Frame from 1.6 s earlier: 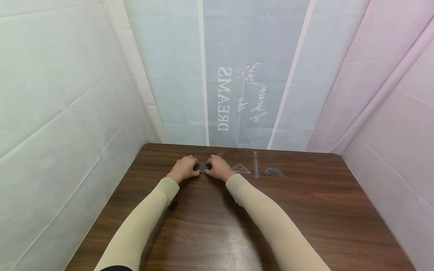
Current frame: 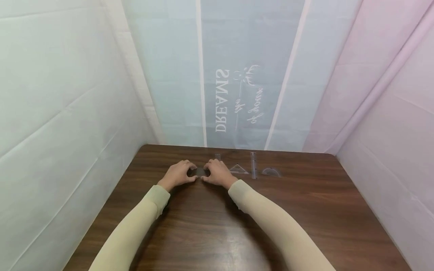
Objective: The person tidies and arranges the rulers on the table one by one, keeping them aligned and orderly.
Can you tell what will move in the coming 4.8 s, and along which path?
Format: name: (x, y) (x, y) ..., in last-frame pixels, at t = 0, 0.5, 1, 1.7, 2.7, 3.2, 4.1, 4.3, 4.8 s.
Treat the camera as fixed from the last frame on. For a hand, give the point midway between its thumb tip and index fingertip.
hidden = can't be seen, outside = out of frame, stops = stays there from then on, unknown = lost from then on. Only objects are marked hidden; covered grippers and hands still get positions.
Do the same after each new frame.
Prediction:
clear grey protractor: (200, 172) (200, 175) (198, 178) (196, 185) (190, 196) (187, 199) (186, 204) stops
left hand: (199, 174) (197, 177) (196, 180) (194, 187) (185, 198) (183, 201) (181, 206) stops
right hand: (205, 175) (205, 177) (204, 180) (203, 189) (197, 202) (195, 204) (192, 208) stops

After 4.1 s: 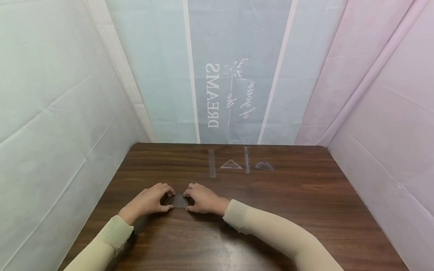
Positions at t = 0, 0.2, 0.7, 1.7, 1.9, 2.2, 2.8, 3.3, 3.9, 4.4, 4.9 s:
left hand: (175, 204) (175, 204) (175, 205) (175, 204) (175, 205) (176, 204) (187, 196) (200, 188) (213, 183) (220, 181) (229, 180)
right hand: (187, 205) (186, 205) (186, 206) (186, 206) (187, 206) (187, 206) (197, 202) (212, 193) (227, 185) (237, 183) (247, 180)

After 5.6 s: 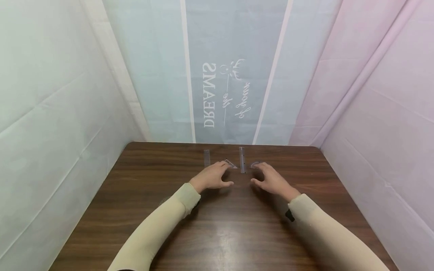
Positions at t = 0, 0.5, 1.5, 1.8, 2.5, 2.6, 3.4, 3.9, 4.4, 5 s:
left hand: (236, 176) (242, 172) (255, 170) (257, 168) (259, 167) stops
right hand: (256, 174) (264, 171) (267, 168) stops

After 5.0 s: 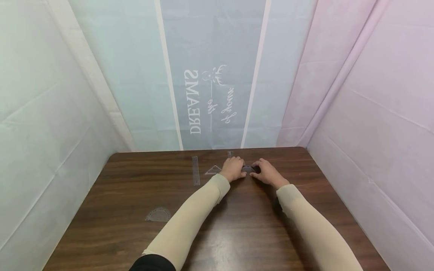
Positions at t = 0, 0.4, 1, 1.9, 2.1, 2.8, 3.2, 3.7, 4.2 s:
clear bluish protractor: (248, 169) (249, 170) (244, 170) (232, 175) (228, 178) (218, 186) (210, 191) (200, 198) (193, 206)
left hand: (248, 170) (249, 171) (245, 170) (232, 177) (229, 178) (218, 186) (211, 192) (200, 198) (192, 207)
right hand: (255, 171) (255, 173) (252, 172) (240, 178) (237, 180) (226, 188) (220, 194) (210, 200) (203, 208)

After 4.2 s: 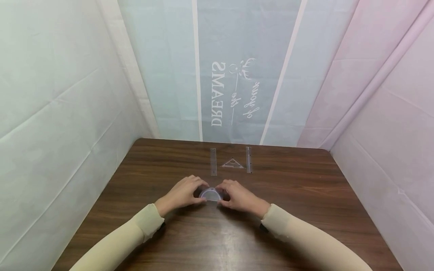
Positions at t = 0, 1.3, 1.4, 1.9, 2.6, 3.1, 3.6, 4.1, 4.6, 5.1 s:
clear bluish protractor: (211, 195) (201, 202) stops
left hand: (210, 196) (201, 203) (200, 203) (200, 203) (201, 203) (202, 198) (206, 186) (207, 171) (210, 160) (212, 154)
right hand: (220, 198) (210, 205) (210, 205) (210, 205) (210, 205) (210, 204) (213, 194) (219, 179) (219, 172) (218, 170)

